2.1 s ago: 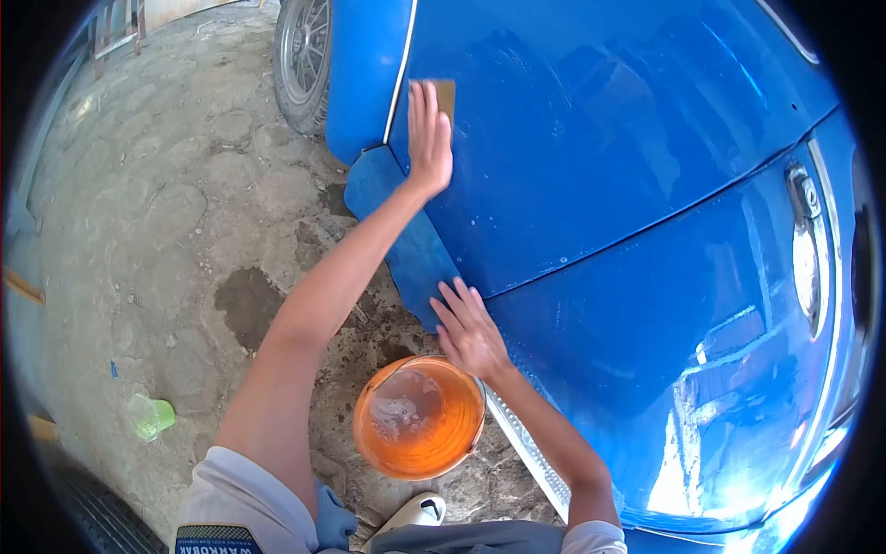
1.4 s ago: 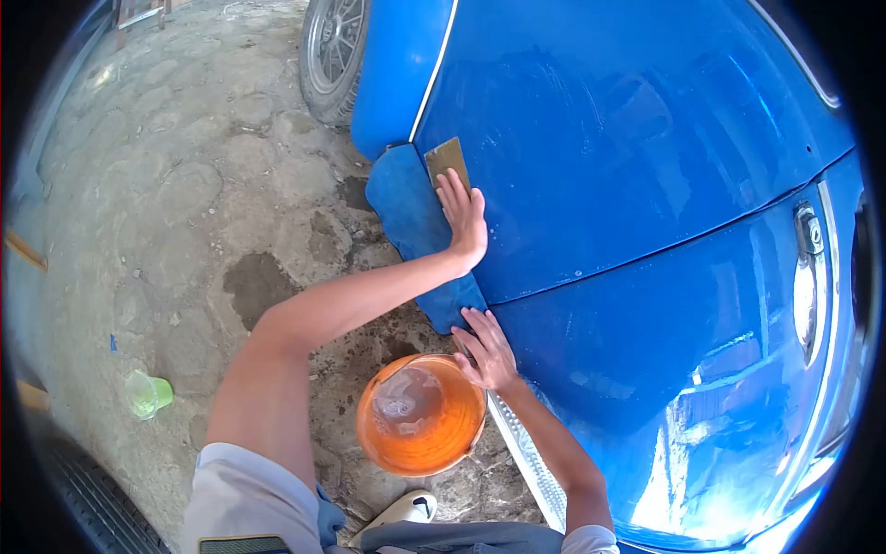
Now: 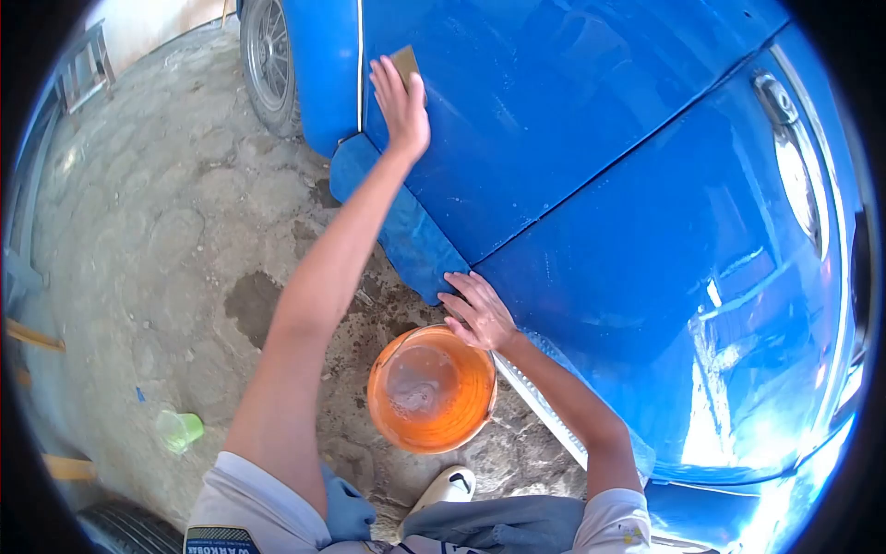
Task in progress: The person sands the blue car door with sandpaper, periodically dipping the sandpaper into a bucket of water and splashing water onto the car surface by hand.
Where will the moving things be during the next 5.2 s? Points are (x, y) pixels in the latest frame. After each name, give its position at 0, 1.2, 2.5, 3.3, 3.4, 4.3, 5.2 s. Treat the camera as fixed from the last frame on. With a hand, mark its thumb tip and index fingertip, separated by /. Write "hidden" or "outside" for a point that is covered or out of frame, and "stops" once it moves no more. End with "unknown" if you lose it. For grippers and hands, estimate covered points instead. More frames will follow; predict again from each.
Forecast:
folded olive-gray sandpaper: (401, 69) (507, 172) (500, 176) (414, 247) (423, 246) (333, 2) (349, 101)
left hand: (418, 74)/(381, 56) (519, 213)/(536, 170) (507, 231)/(528, 224) (440, 244)/(442, 208) (450, 231)/(453, 211) outside (331, 77)/(322, 78)
right hand: (450, 319)/(443, 296) (576, 290)/(576, 251) (575, 287)/(576, 250) (415, 377)/(422, 375) (420, 387)/(423, 401) (437, 47)/(432, 2) (497, 294)/(493, 276)

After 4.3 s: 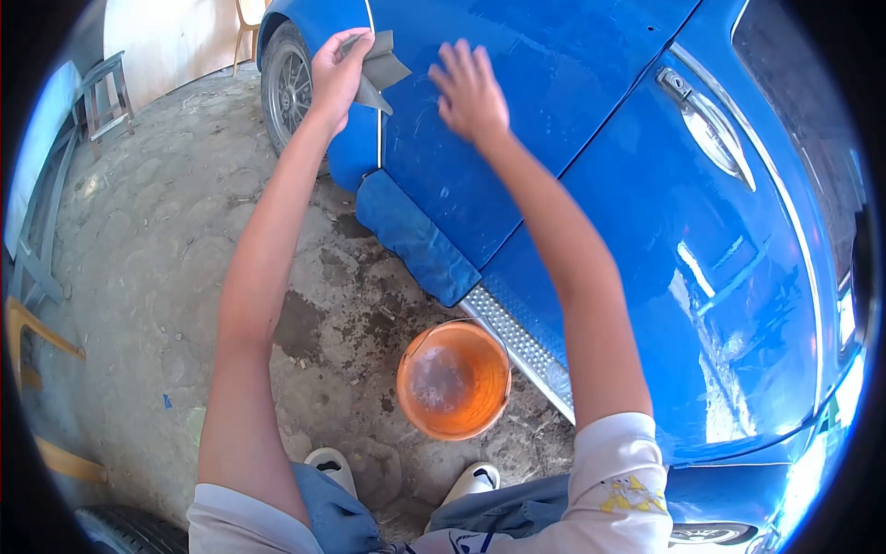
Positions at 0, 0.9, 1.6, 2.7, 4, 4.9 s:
folded olive-gray sandpaper: (377, 66) (374, 140) (541, 156) (478, 98) (407, 140) (459, 99)
left hand: (368, 35)/(370, 32) (360, 121)/(351, 122) (554, 179)/(568, 145) (495, 115)/(486, 82) (412, 137)/(395, 119) (488, 120)/(478, 90)
right hand: (443, 97)/(436, 64) (500, 273)/(496, 260) (529, 278)/(524, 264) (526, 276)/(524, 263) (526, 274)/(522, 259) (627, 207)/(625, 175)

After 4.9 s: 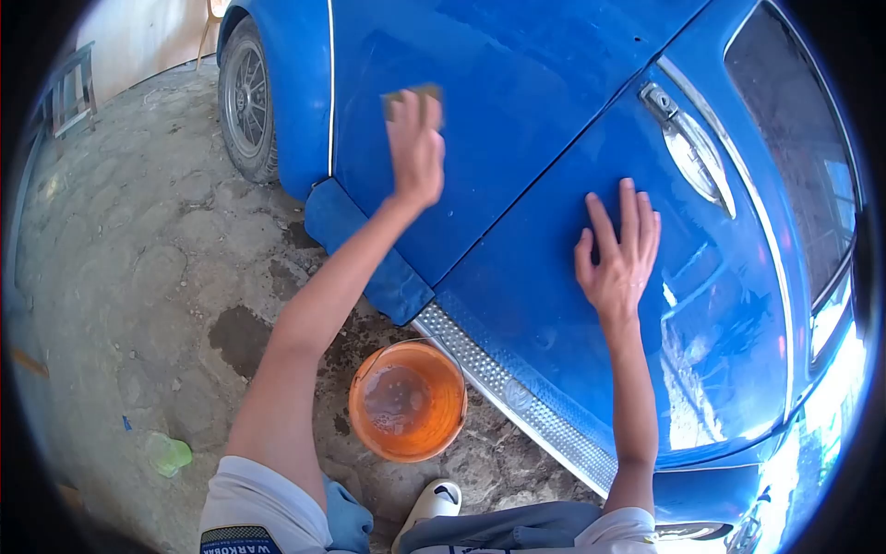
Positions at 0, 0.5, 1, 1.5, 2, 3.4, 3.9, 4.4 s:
folded olive-gray sandpaper: (414, 107) (365, 121) (614, 75) (403, 106) (479, 198) (387, 402) (487, 46) (349, 188)
left hand: (445, 131)/(436, 97) (381, 129)/(368, 113) (622, 117)/(636, 84) (436, 113)/(407, 87) (494, 222)/(476, 181) (388, 413)/(394, 392) (492, 44)/(477, 22) (358, 185)/(353, 176)
right hand: (594, 232)/(595, 198) (599, 224)/(603, 184) (599, 226)/(603, 186) (601, 244)/(615, 199) (574, 248)/(587, 208) (406, 395)/(410, 406) (550, 2)/outside (417, 268)/(402, 238)

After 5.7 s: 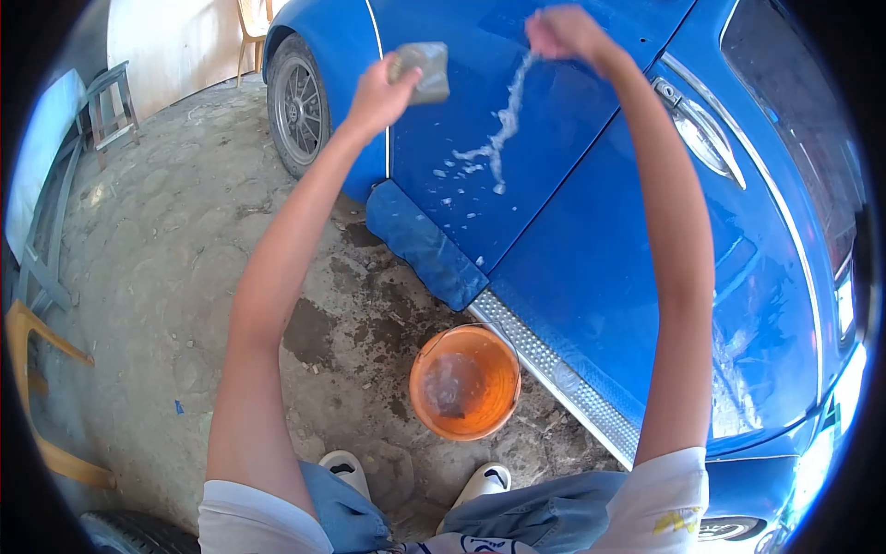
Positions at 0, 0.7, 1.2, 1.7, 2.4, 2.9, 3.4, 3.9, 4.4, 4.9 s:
folded olive-gray sandpaper: (421, 73) (371, 118) (399, 99) (396, 152) (416, 169) (452, 102) (438, 134) (433, 188) (584, 66) (510, 59)
left hand: (419, 69)/(409, 57) (363, 116)/(362, 109) (412, 96)/(390, 92) (409, 151)/(392, 143) (433, 169)/(412, 160) (483, 111)/(458, 88) (458, 124)/(435, 113) (448, 177)/(429, 171) (615, 91)/(600, 51) (542, 80)/(518, 47)
right hand: (533, 17)/(524, 28) (425, 220)/(415, 201) (534, 221)/(531, 197) (542, 187)/(544, 162) (541, 189)/(545, 162) (552, 198)/(550, 168) (556, 213)/(555, 178) (560, 217)/(558, 184) (634, 203)/(642, 168) (694, 232)/(713, 200)

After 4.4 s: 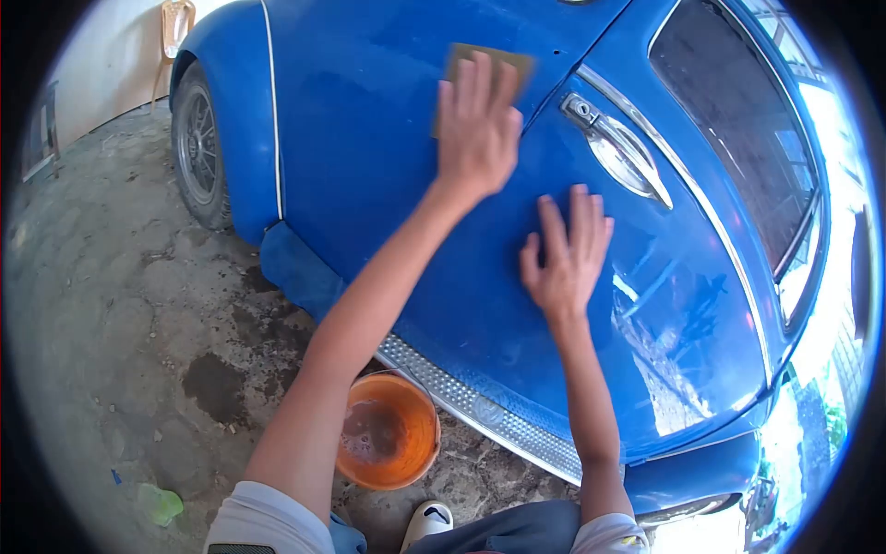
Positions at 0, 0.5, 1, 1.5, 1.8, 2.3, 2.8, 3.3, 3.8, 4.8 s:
folded olive-gray sandpaper: (483, 86) (397, 83) (419, 279) (384, 450) (361, 428) (365, 431) (374, 420) (356, 414) hidden hidden
left hand: (519, 112)/(504, 67) (433, 106)/(409, 69) (412, 321)/(433, 300) (386, 449)/(393, 444) (371, 422)/(374, 419) (368, 431)/(365, 429) (358, 425)/(364, 426) (338, 412)/(343, 410) (313, 404)/(324, 403) (314, 415)/(338, 406)
right hand: (541, 237)/(550, 198) (612, 261)/(634, 225) (422, 354)/(411, 324) (407, 451)/(402, 448) (367, 431)/(358, 424) (382, 454)/(379, 446) (391, 462)/(387, 454) (345, 438)/(347, 420) (312, 411)/(322, 402) (337, 373)/(353, 375)

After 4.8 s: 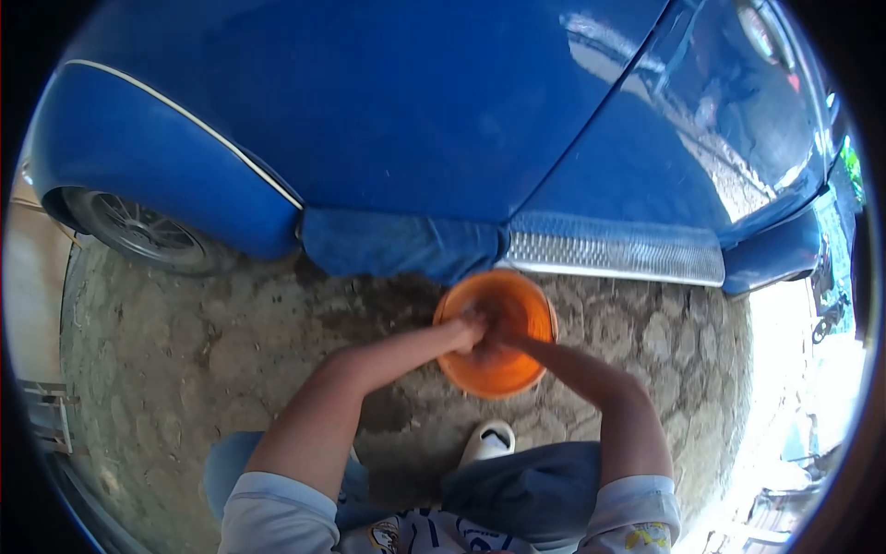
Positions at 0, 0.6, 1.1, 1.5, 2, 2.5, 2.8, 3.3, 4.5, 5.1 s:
folded olive-gray sandpaper: hidden (476, 285) (462, 62) hidden (437, 170) (472, 304) (479, 331) (495, 315) (524, 280) hidden
left hand: (470, 353)/(481, 327) (480, 287)/(497, 282) unknown
right hand: (474, 305)/(482, 292) (496, 265)/(483, 290) unknown

